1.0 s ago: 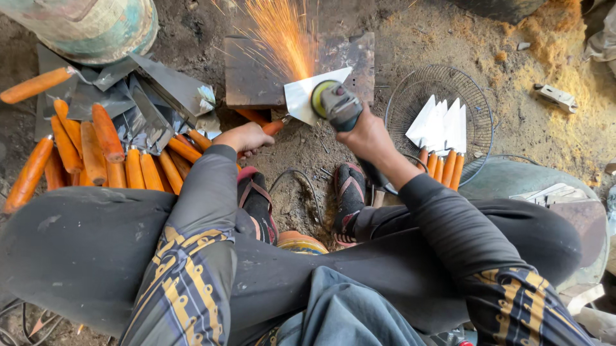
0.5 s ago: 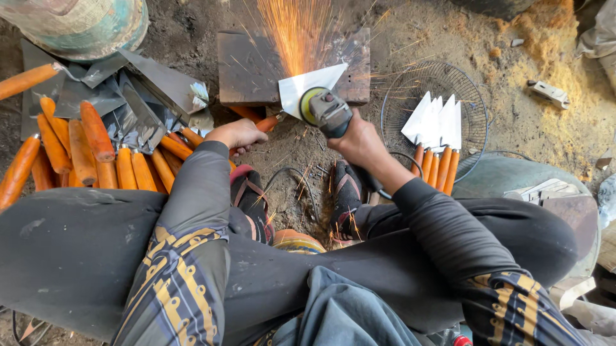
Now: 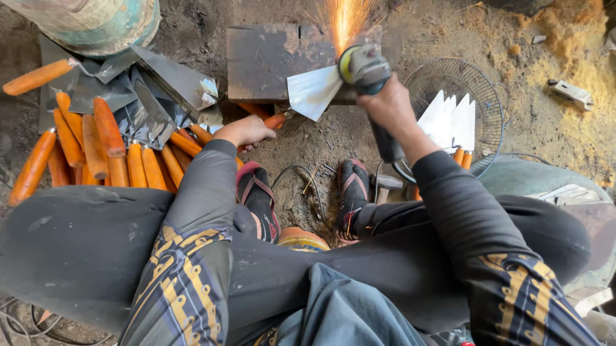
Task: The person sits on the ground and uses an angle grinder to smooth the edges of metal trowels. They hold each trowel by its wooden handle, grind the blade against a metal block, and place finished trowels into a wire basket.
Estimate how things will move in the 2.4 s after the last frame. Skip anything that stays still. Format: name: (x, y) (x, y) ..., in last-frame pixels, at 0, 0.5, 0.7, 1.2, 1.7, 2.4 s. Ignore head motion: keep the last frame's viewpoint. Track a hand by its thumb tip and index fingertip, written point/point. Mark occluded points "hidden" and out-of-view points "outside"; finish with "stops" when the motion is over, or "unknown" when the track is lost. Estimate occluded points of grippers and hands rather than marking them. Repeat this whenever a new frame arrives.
angle grinder: (372, 82) (354, 94) (328, 113) (322, 110) (317, 102) (449, 36)
metal trowel with orange wooden handle: (303, 98) (300, 97) (291, 96) (288, 93) (283, 91) (299, 66)
left hand: (275, 139)/(258, 143) (273, 137)/(258, 142) (274, 137)/(258, 142) (274, 136)/(258, 141) (271, 135)/(257, 142) (299, 102)/(290, 80)
right hand: (359, 99)/(380, 81) (343, 112)/(370, 82) (326, 136)/(346, 108) (321, 130)/(341, 99) (315, 126)/(337, 95) (432, 40)/(445, 29)

